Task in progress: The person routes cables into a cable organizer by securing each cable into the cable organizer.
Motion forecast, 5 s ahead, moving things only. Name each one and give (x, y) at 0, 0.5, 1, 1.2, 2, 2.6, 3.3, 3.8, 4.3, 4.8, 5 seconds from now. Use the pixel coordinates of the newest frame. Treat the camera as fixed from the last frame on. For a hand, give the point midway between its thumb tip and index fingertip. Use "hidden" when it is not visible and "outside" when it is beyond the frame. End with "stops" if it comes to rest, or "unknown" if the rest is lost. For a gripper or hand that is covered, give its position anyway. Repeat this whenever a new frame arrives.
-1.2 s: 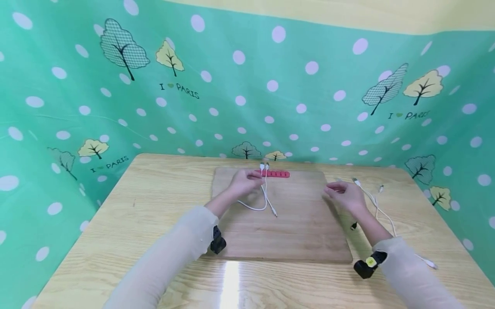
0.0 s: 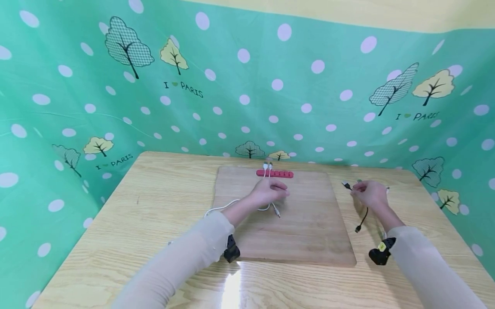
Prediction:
short black cable: (367, 209) (370, 208) (368, 205) (362, 206) (329, 211) (306, 198) (295, 193) (286, 193) (288, 190) stops
left hand: (286, 192) (292, 196) (295, 198) (296, 198) (305, 201) (304, 203) (288, 202) (281, 205) (283, 209) (282, 203) (281, 203)
right hand: (352, 192) (351, 192) (348, 184) (346, 181) (318, 177) (303, 166) (294, 163) (288, 164) (282, 163) (285, 161) (285, 160)

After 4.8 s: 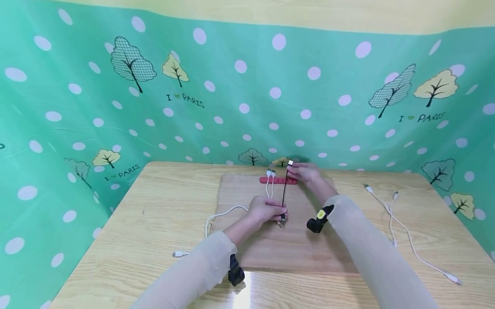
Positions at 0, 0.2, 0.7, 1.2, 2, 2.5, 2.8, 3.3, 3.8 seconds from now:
left hand: (284, 210) (284, 209) (280, 212) (280, 215) (280, 219) (280, 212) (284, 205) (288, 201) (288, 200)
right hand: (288, 167) (287, 166) (278, 169) (275, 173) (276, 172) (282, 172) (289, 175) (304, 178) (327, 180)

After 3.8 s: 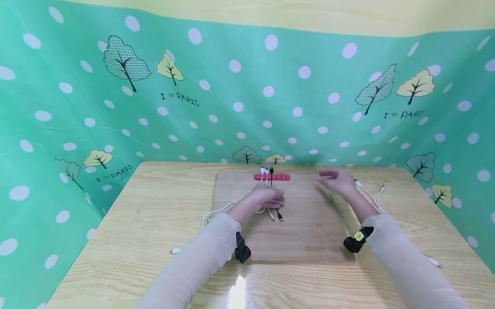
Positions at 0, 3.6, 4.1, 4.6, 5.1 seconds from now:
short white cable: (378, 198) hidden (351, 191) (329, 190) (319, 187)
left hand: (282, 195) (309, 203) (314, 201) (319, 203) (318, 206)

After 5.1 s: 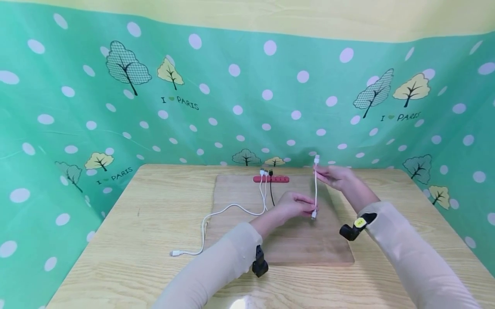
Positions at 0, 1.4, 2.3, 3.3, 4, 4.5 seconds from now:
short white cable: (316, 188) (295, 190) (289, 194) (283, 191) (279, 189) (277, 192)
left hand: (316, 207) (294, 213) (291, 216) (284, 210) (280, 209) (277, 212)
right hand: (313, 168) (294, 168) (285, 172) (281, 169) (276, 168) (272, 171)

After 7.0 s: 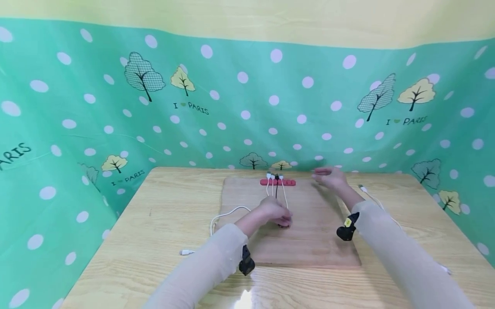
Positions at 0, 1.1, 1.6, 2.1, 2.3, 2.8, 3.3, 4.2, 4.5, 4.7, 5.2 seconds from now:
long white cable: (383, 209) (383, 209) (383, 209) (383, 209) (383, 209) (383, 209) (394, 220) (388, 222) (385, 223) (385, 222) (376, 221)
left hand: (290, 217) (290, 215) (292, 215) (296, 214) (297, 214) (303, 214) (311, 216) stops
right hand: (313, 174) (350, 179) unknown

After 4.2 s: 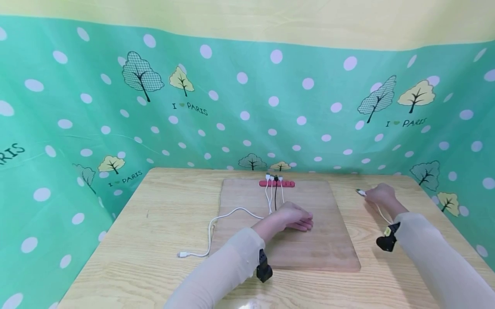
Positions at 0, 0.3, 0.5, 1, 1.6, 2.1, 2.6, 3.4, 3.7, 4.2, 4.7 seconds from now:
long white cable: (389, 224) (387, 225) (386, 223) (377, 222) (369, 221) (354, 222) (340, 214) (311, 203) (309, 204) (305, 205) (299, 207)
left hand: (312, 219) (312, 219) (311, 218) (311, 218) (311, 218) (311, 216) (317, 213) (310, 217) (304, 216) (300, 220) (296, 221)

